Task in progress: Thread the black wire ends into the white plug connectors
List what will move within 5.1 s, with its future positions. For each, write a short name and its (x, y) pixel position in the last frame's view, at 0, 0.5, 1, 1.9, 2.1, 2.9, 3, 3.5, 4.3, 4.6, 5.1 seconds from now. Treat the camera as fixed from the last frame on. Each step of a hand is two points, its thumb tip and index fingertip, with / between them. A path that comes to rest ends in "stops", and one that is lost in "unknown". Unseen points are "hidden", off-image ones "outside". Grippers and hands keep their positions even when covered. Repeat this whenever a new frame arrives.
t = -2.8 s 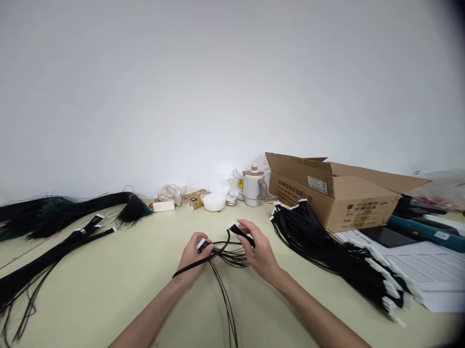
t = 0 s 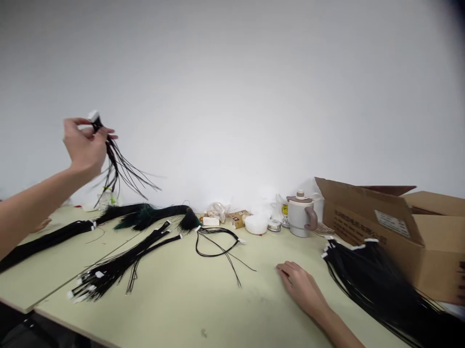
black wire harness with white connectors: (116, 166) (246, 296) (268, 319) (269, 331) (269, 331) (271, 335) (271, 336) (271, 333) (279, 326) (267, 309) (248, 288)
left hand: (104, 132)/(89, 125) (242, 246)/(239, 247) (265, 269)/(271, 270) (265, 270)/(265, 281) (266, 270)/(265, 281) (268, 272)/(267, 284) (268, 273)/(266, 285) (266, 267)/(267, 276) (272, 275)/(274, 285) (254, 252)/(254, 256) (227, 237)/(227, 241)
right hand: (282, 270)/(277, 272) (278, 265)/(274, 267) (267, 264)/(263, 269) (272, 269)/(268, 272) (272, 269)/(268, 271) (273, 272)/(272, 278) (274, 273)/(273, 279) (272, 272)/(267, 268) (268, 266)/(262, 259) (267, 272)/(265, 250) (272, 282)/(271, 291)

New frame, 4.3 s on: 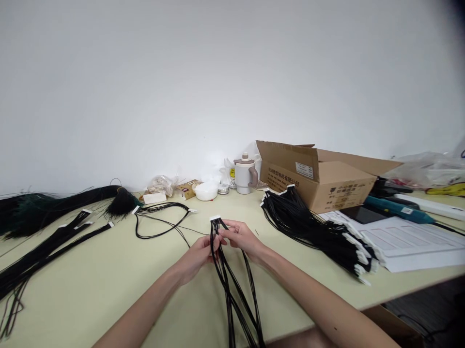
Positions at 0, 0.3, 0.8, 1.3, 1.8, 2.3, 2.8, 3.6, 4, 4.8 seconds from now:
black wire harness with white connectors: (230, 280) (219, 271) (199, 260) (178, 254) (197, 253) (198, 254) (205, 251) (192, 231) (187, 232) (185, 230)
left hand: (222, 238)/(224, 245) (204, 222)/(204, 225) (172, 214)/(172, 219) (173, 213)/(170, 223) (186, 215)/(185, 235) (192, 219)/(191, 238) (193, 222)/(198, 222) (162, 222)/(162, 220) (154, 219)/(157, 221) (154, 213)/(155, 213)
right hand: (218, 232)/(213, 226) (217, 237)/(215, 217) (222, 246)/(222, 253) (263, 193)/(245, 198) (260, 195)/(243, 201) (257, 196)/(243, 202) (254, 197)/(245, 199) (229, 218)/(219, 222) (226, 223)/(215, 221) (221, 251)/(209, 246)

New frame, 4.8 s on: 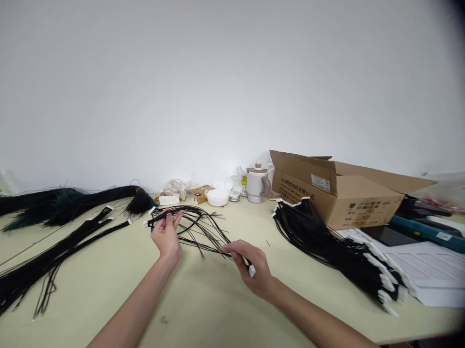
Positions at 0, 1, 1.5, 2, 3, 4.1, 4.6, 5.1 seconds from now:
black wire harness with white connectors: (200, 232) (224, 244) (229, 242) (223, 248) (231, 267) (227, 266) (225, 275) (226, 277)
left hand: (172, 213)/(172, 214) (204, 224)/(205, 225) (214, 242)/(203, 227) unknown
right hand: (234, 257)/(223, 250) (256, 234)/(256, 239) (276, 208)/(261, 209) (277, 206)/(261, 210) (238, 224)/(230, 230) (229, 233)/(234, 242) (223, 247)/(235, 256) (221, 254)/(237, 262)

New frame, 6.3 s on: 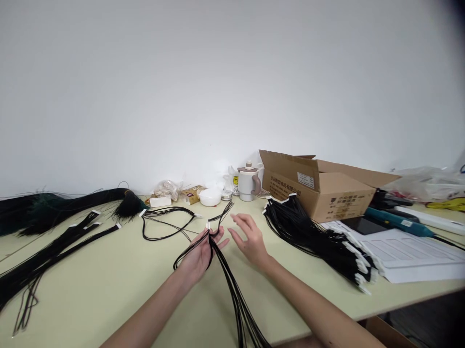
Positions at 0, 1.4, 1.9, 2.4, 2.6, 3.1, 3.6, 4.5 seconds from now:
black wire harness with white connectors: (218, 256) (223, 270) (222, 268) (221, 264) stops
left hand: (211, 231)/(213, 233) (219, 240)/(218, 241) (218, 242)/(214, 244) (216, 237)/(218, 239) (214, 236)/(216, 239) (213, 236)/(213, 240) (215, 236)/(217, 237) (215, 233)/(218, 236)
right hand: (232, 231)/(230, 216) (222, 254)/(218, 251) (221, 255)/(221, 255) (223, 245)/(216, 244) (238, 222)/(232, 227) (252, 213)/(251, 214) (230, 239)/(233, 241) (231, 238)/(232, 239)

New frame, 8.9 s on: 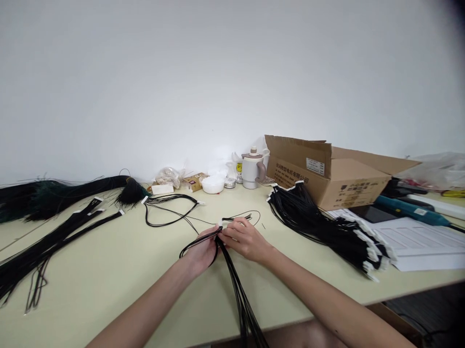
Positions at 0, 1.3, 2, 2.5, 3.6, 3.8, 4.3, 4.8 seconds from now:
left hand: (222, 227)/(221, 230) (223, 228)/(221, 234) (214, 223)/(216, 227) (212, 222)/(214, 224) (217, 219)/(220, 225) (217, 219)/(218, 225) (216, 218)/(218, 223) (216, 217)/(218, 221)
right hand: (225, 239)/(220, 238) (225, 244)/(223, 243) (236, 214)/(231, 216) (262, 200)/(257, 193) (233, 226)/(233, 230) stops

